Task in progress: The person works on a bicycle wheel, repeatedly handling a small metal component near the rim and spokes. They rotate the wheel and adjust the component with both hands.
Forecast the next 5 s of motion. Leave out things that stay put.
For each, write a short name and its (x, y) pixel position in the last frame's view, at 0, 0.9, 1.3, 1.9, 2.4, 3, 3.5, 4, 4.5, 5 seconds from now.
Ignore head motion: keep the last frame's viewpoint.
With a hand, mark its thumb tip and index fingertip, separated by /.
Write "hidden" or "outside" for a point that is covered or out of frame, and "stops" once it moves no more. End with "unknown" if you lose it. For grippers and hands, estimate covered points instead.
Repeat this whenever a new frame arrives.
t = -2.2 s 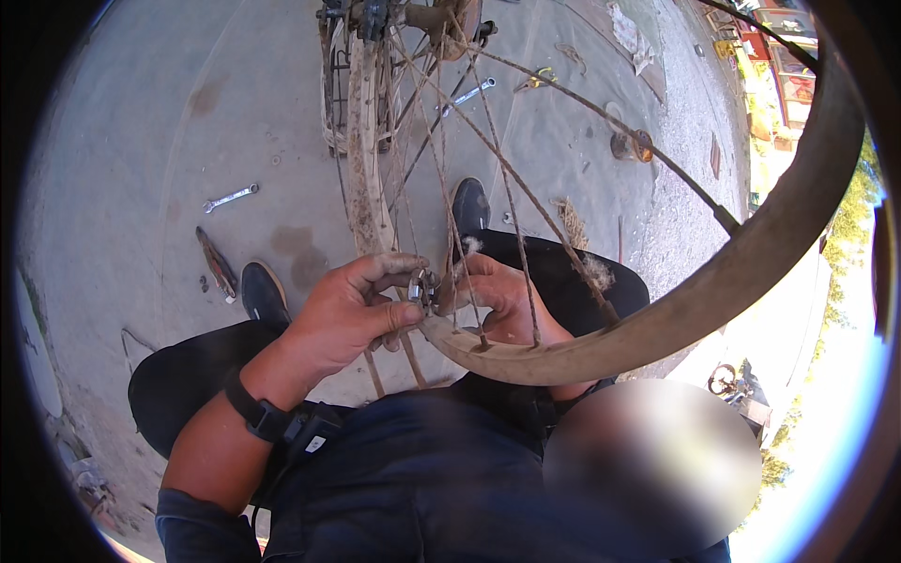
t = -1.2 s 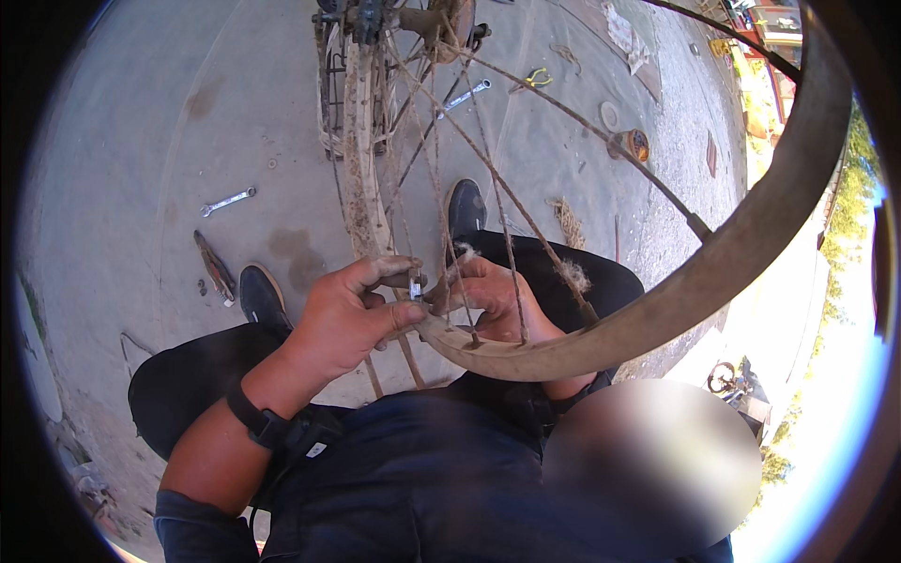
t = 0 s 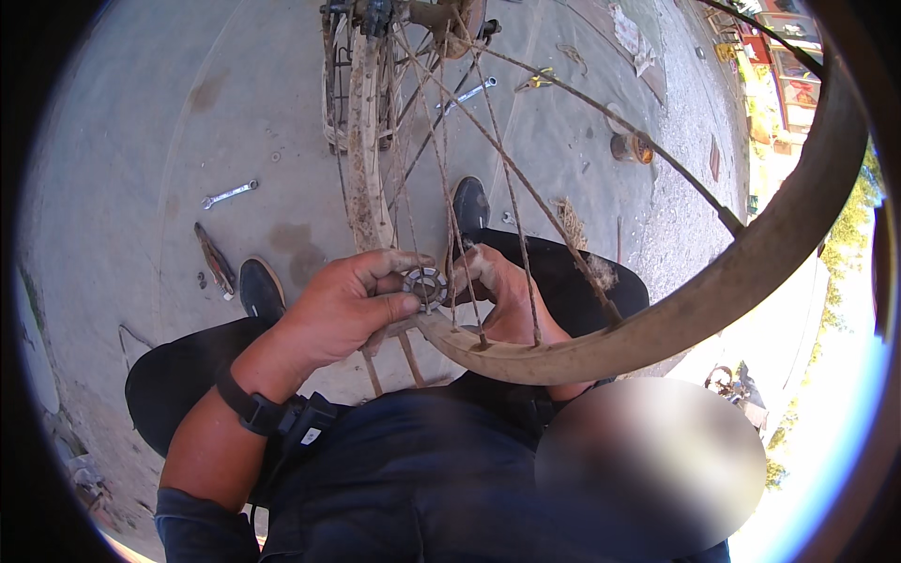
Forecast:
round metal spoke wrench: (425, 287) (432, 291) (439, 290) (437, 287) (444, 289) (443, 289) (446, 292) (449, 293) (441, 293) (439, 290)
left hand: (413, 302)/(432, 267) (417, 295)/(434, 274) (421, 277)/(436, 281) (417, 274)/(434, 270) (426, 270)/(441, 272) (424, 271)/(440, 274) (428, 274)/(447, 271) (426, 277)/(453, 271) (420, 275)/(446, 271) (424, 279)/(439, 272)
right hand: (444, 330)/(453, 292) (443, 336)/(435, 268) (446, 330)/(437, 264) (448, 336)/(437, 262) (456, 320)/(447, 263) (451, 336)/(442, 261) (456, 323)/(447, 267) (451, 336)/(442, 263) (456, 312)/(439, 269) (450, 312)/(431, 263)

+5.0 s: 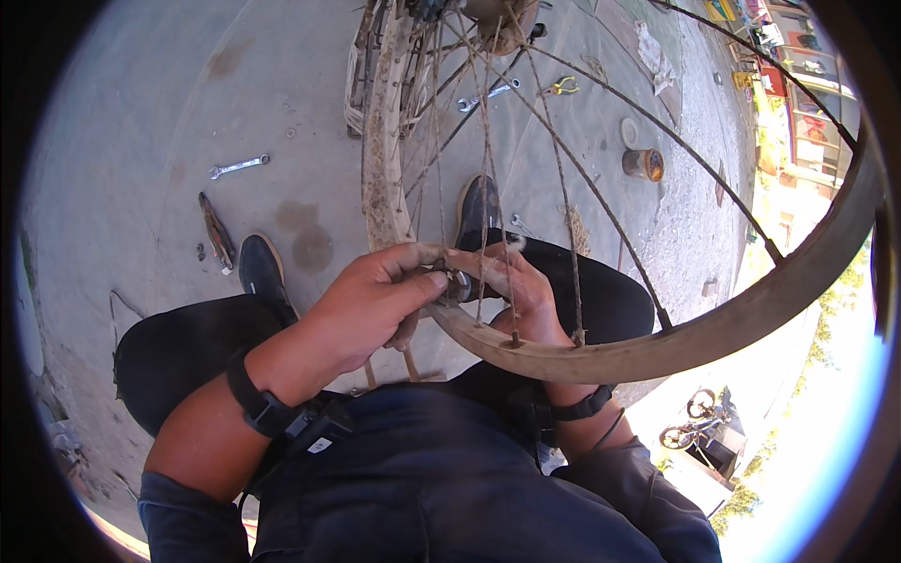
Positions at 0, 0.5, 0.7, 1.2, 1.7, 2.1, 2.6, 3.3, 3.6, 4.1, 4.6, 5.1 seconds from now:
round metal spoke wrench: (455, 284) (451, 280) (449, 279) (447, 277) (443, 279) stops
left hand: (443, 272)/(456, 266) (458, 274)/(443, 271) (460, 276)/(438, 272) (459, 275)/(417, 271) (458, 273)/(414, 267) (429, 301)/(433, 274) (423, 296)/(437, 263) (420, 296)/(438, 266) (423, 292)/(437, 258) (421, 296)/(435, 264) stops
right hand: (463, 308)/(450, 257) (458, 308)/(460, 273) (456, 316)/(460, 269) (463, 304)/(458, 256) (478, 266)/(453, 257) (461, 305)/(463, 263) (447, 316)/(451, 261) (451, 318)/(451, 260) (450, 321)/(451, 257) (450, 324)/(453, 264) (445, 320)/(454, 263) (446, 315)/(457, 263)

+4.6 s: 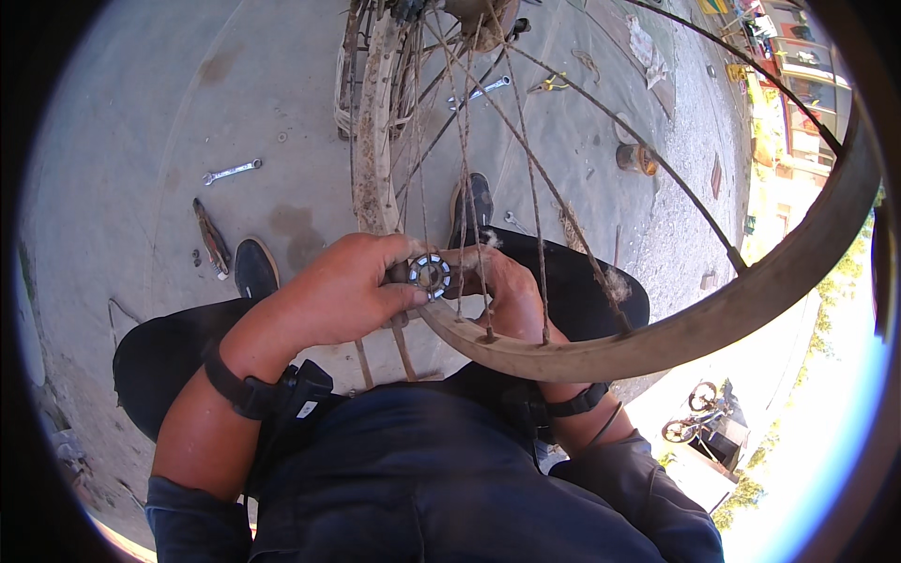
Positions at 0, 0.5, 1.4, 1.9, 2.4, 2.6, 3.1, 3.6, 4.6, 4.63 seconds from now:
round metal spoke wrench: (428, 274) (429, 275) (438, 280) (437, 277) (440, 276) (438, 274) (434, 241) (415, 253) (408, 278) (409, 280)
left hand: (414, 298)/(428, 265) (413, 295)/(432, 264) (417, 289)/(433, 274) (411, 283)/(419, 269) (418, 271)/(419, 277) (422, 269)/(422, 279) (421, 240)/(421, 251) (414, 275)/(405, 259) (404, 309)/(410, 263) (405, 309)/(410, 264)
right hand: (437, 318)/(445, 261) (438, 313)/(448, 261) (439, 322)/(445, 257) (440, 321)/(443, 258) (443, 321)/(442, 252) (442, 322)/(445, 251) (443, 320)/(449, 252) (450, 323)/(443, 290) stops

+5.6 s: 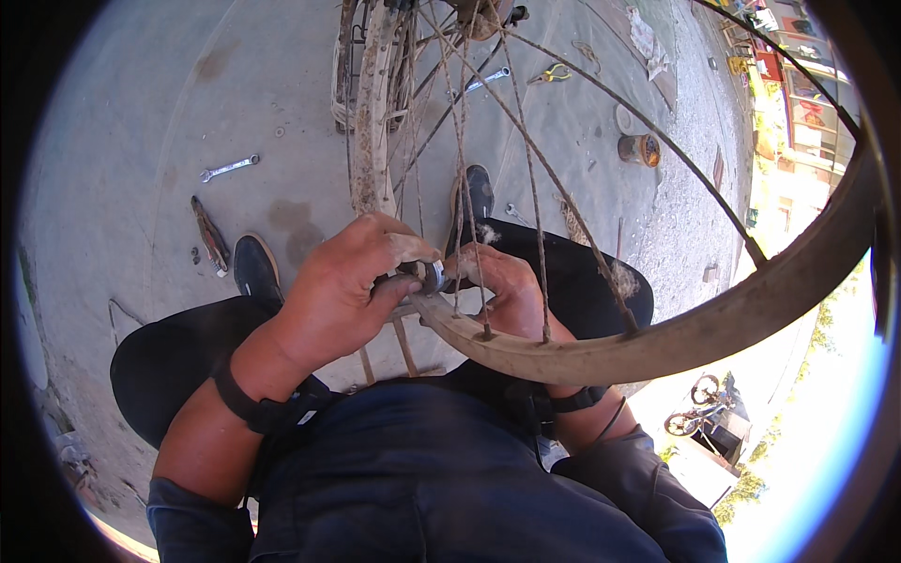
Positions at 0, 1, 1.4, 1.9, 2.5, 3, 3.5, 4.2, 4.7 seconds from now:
round metal spoke wrench: (431, 276) (428, 266) (427, 267) (429, 266) (429, 265) (428, 266) (425, 263) stops
left hand: (406, 286)/(428, 254) (429, 289)/(402, 253) (428, 291)/(404, 257) (435, 289)/(404, 257) (437, 288)/(406, 261) (445, 289)/(403, 264) (437, 285)/(414, 268) (425, 282)/(428, 256) (425, 280)/(431, 252)
right hand: (435, 320)/(441, 279) (439, 320)/(443, 283) (443, 321)/(445, 283) (446, 323)/(445, 283) (451, 325)/(443, 282) (455, 330)/(445, 283) (447, 325)/(444, 284) (467, 296)/(447, 275) (453, 311)/(444, 279)

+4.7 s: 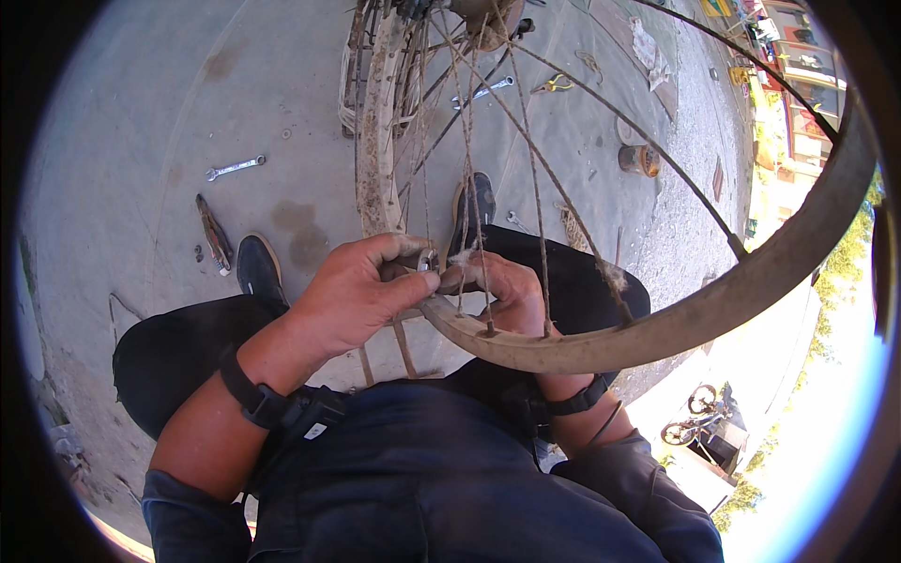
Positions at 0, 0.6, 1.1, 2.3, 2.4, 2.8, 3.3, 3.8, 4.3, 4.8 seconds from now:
right hand: (455, 312)/(447, 281) (465, 306)/(454, 280) (443, 318)/(456, 279) (451, 314)/(456, 273) (451, 314)/(456, 273) (448, 309)/(457, 267) (488, 262)/(445, 253) (478, 266)/(443, 253) (464, 278)/(438, 249) (456, 299)/(439, 249)

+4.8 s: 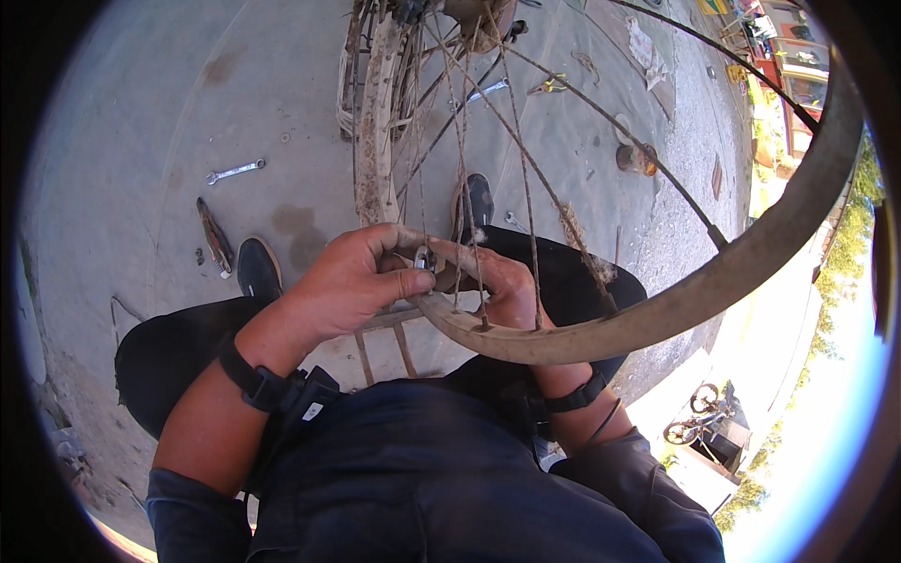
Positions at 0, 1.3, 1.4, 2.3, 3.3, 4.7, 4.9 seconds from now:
left hand: (427, 278)/(434, 251) (436, 273)/(410, 264) (436, 272)/(410, 265) (436, 262)/(420, 261) (437, 266)/(409, 263) (420, 283)/(439, 256) (421, 277)/(445, 252)
right hand: (453, 297)/(435, 248) (439, 312)/(439, 247) (439, 312)/(439, 247) (438, 309)/(441, 243) (440, 304)/(444, 244) (438, 314)/(447, 254) (438, 316)/(447, 254)

